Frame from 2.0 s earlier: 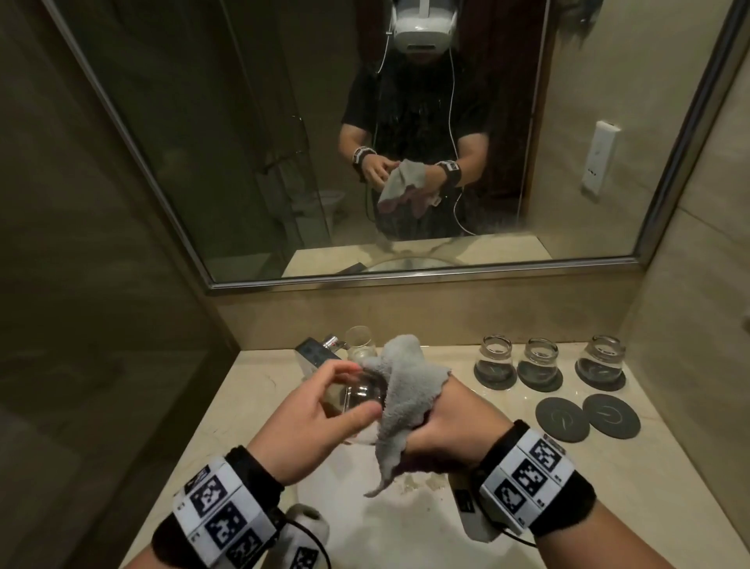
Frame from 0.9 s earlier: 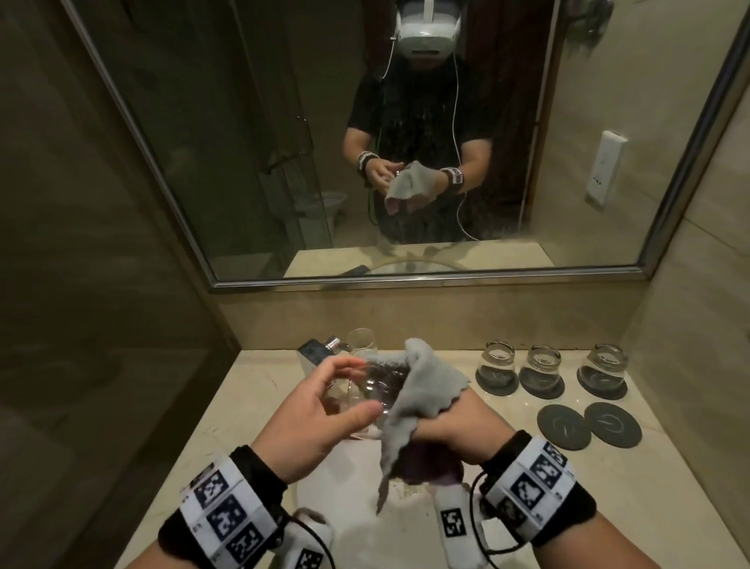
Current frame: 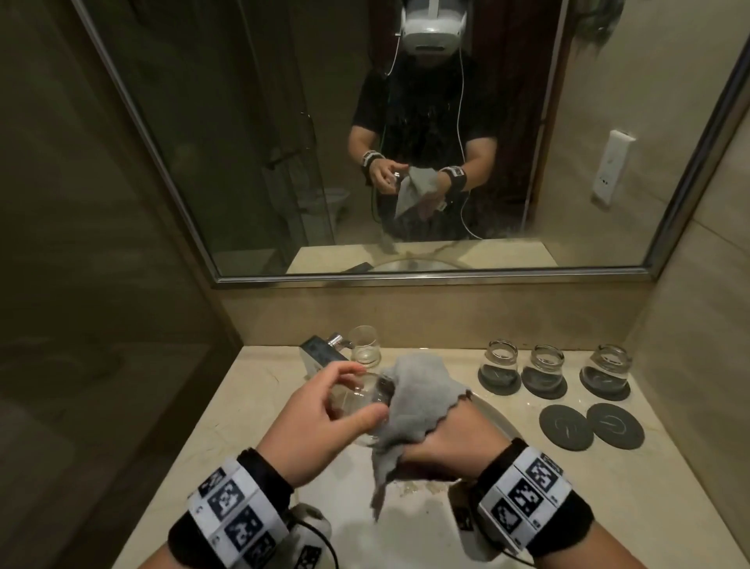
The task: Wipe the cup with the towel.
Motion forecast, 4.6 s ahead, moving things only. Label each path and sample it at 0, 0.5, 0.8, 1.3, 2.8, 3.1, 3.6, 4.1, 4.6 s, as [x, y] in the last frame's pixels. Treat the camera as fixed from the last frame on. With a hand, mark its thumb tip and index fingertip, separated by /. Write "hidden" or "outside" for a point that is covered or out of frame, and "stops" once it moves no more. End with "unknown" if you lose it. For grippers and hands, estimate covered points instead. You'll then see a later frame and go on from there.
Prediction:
grey and purple towel: [412, 405] [427, 402] [426, 417] [414, 447] [429, 414] [417, 393] [421, 389] [421, 389] [357, 403]
clear glass cup: [366, 399] [378, 378] [389, 391] [399, 405] [447, 377] [549, 367] [571, 407] [566, 412] [566, 412]
left hand: [388, 404]/[371, 368] [329, 376]/[357, 368] [333, 398]/[366, 389] [355, 411]/[389, 410] [382, 358]/[412, 371] [372, 352]/[403, 359] [375, 345]/[405, 356] [376, 345]/[409, 359] [309, 379]/[346, 381]
right hand: [380, 455]/[387, 425] [407, 407]/[402, 411] [377, 440]/[380, 405] [378, 468]/[379, 443] [471, 384]/[482, 360] [533, 365]/[557, 350] [557, 405]/[581, 389] [548, 406]/[577, 387] [383, 366]/[384, 340]

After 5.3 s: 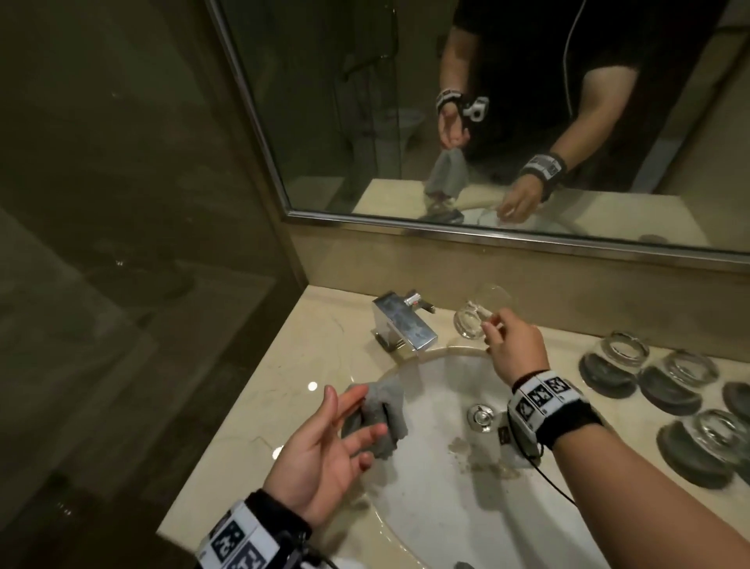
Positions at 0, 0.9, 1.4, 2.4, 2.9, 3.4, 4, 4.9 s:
grey and purple towel: [380, 418] [487, 429] [480, 477] [514, 476] [503, 504] [554, 463] [726, 455] [537, 432]
clear glass cup: [480, 313] [623, 334] [494, 410] [492, 435] [510, 440] [516, 433] [520, 397] [492, 402]
left hand: [329, 389]/[370, 388] [433, 356]/[477, 368] [454, 391]/[490, 407] [459, 410]/[476, 417] [479, 420]/[493, 422] [492, 408]/[504, 419] [489, 372]/[504, 380] [481, 372]/[480, 386]
right hand: [484, 324]/[486, 329] [614, 373]/[595, 370] [524, 429]/[519, 439] [528, 455]/[508, 463] [489, 471]/[492, 484] [567, 444]/[563, 445] [715, 431]/[736, 390] [480, 468]/[479, 379]

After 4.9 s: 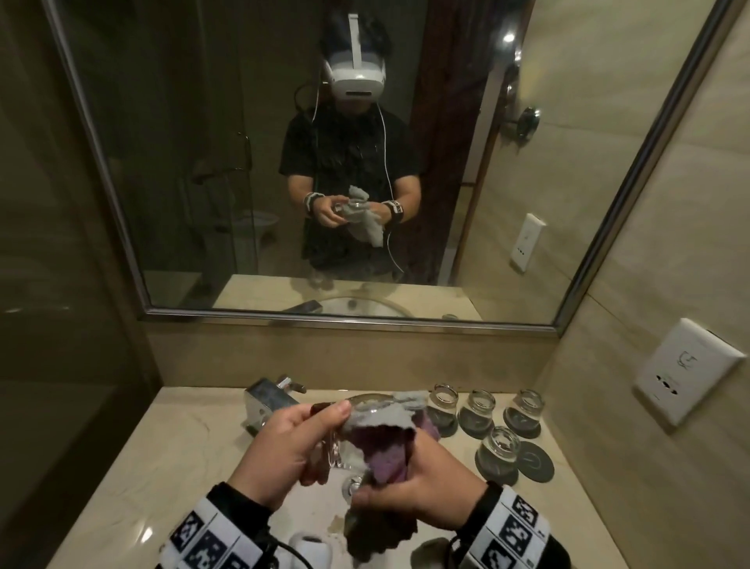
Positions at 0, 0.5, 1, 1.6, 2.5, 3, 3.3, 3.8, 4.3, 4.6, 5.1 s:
grey and purple towel: [384, 446] [379, 456] [390, 465] [364, 462] [358, 449] [366, 445] [366, 443] [364, 444] [377, 445] [377, 445] [390, 416]
clear glass cup: [355, 429] [353, 438] [354, 431] [333, 435] [328, 422] [331, 424] [334, 425] [331, 419] [340, 423] [341, 416] [339, 416]
left hand: [346, 408]/[347, 427] [358, 423]/[350, 418] [360, 451]/[361, 407] [334, 411]/[325, 412] [336, 409]/[334, 401] [349, 439]/[345, 396] [342, 403]/[337, 402] [344, 424]/[341, 398] [347, 436]/[344, 401] [355, 415]/[348, 394] [331, 409]/[325, 391]
right hand: [353, 483]/[346, 420] [352, 468]/[344, 448] [370, 419]/[349, 411] [353, 431]/[328, 422] [339, 441]/[324, 425] [347, 451]/[335, 429] [343, 444]/[334, 425] [338, 449]/[331, 424] [359, 436]/[345, 429] [356, 442]/[345, 428] [411, 463]/[418, 456]

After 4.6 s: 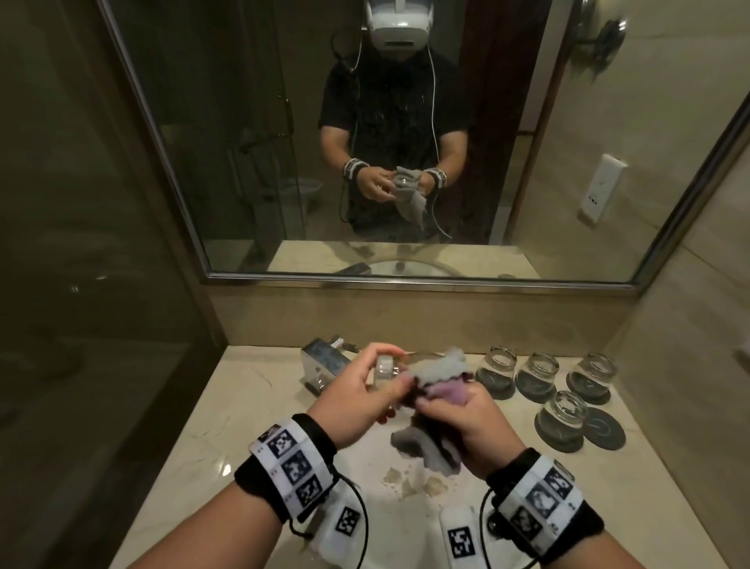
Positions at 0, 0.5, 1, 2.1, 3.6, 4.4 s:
grey and purple towel: [437, 405] [450, 376] [453, 386] [443, 404] [444, 387] [439, 415]
left hand: [413, 375]/[404, 354] [388, 368]/[380, 350] [399, 376]/[395, 358] [420, 383]/[416, 348] [412, 375]/[405, 340] [419, 384]/[414, 338]
right hand: [415, 401]/[402, 387] [473, 424]/[482, 417] [471, 397]/[437, 403] [418, 354]/[416, 358] [419, 369]/[416, 354] [423, 348]/[408, 362]

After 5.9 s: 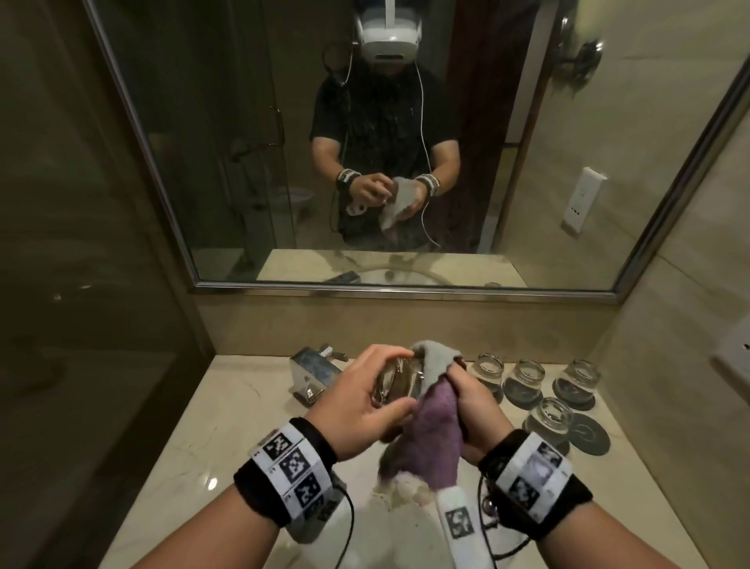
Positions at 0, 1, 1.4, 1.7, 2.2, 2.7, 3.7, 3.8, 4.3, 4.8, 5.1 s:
grey and purple towel: [431, 420] [429, 437] [469, 393] [415, 451] [432, 408] [434, 407] [427, 400] [426, 403] [443, 405] [439, 407] [433, 402]
left hand: [413, 396]/[412, 353] [431, 405]/[413, 364] [415, 403]/[392, 344] [419, 413]/[424, 339] [421, 405]/[417, 358] [414, 356]/[402, 346] [399, 354]/[409, 364] [405, 366]/[408, 355] [432, 395]/[424, 344] [419, 409]/[430, 354] [420, 384]/[409, 343]
right hand: [424, 359]/[406, 358] [445, 363]/[395, 370] [449, 379]/[440, 379] [407, 397]/[399, 374] [420, 418]/[418, 366] [425, 381]/[429, 341] [408, 411]/[416, 365] [405, 416]/[409, 359] [440, 355]/[420, 344] [430, 353]/[424, 345] [421, 357]/[416, 341]

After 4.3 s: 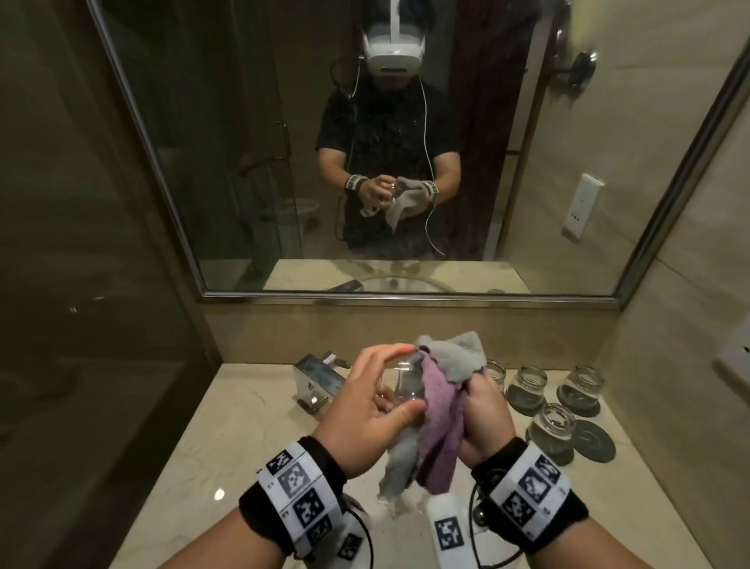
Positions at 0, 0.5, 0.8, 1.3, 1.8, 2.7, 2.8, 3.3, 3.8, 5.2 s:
grey and purple towel: [438, 408] [434, 410] [427, 404] [462, 390] [414, 436] [421, 465] [420, 459] [436, 414] [453, 395] [533, 444]
clear glass cup: [401, 379] [396, 385] [388, 373] [400, 365] [414, 386] [466, 408] [497, 420] [617, 389] [610, 395] [615, 411]
left hand: [426, 397]/[418, 348] [414, 411]/[423, 358] [414, 387]/[403, 347] [366, 348]/[381, 361] [386, 371]/[417, 378] [415, 383]/[431, 400] [414, 384]/[427, 401] [434, 355]/[440, 365] [452, 343]/[453, 355] [534, 404]/[540, 419]
right hand: [434, 359]/[416, 349] [425, 357]/[419, 349] [415, 360]/[411, 345] [464, 377]/[450, 346] [418, 393]/[400, 380] [473, 407]/[492, 390] [501, 422]/[527, 404] [590, 397]/[620, 377] [594, 403]/[616, 384] [540, 447]/[526, 434]

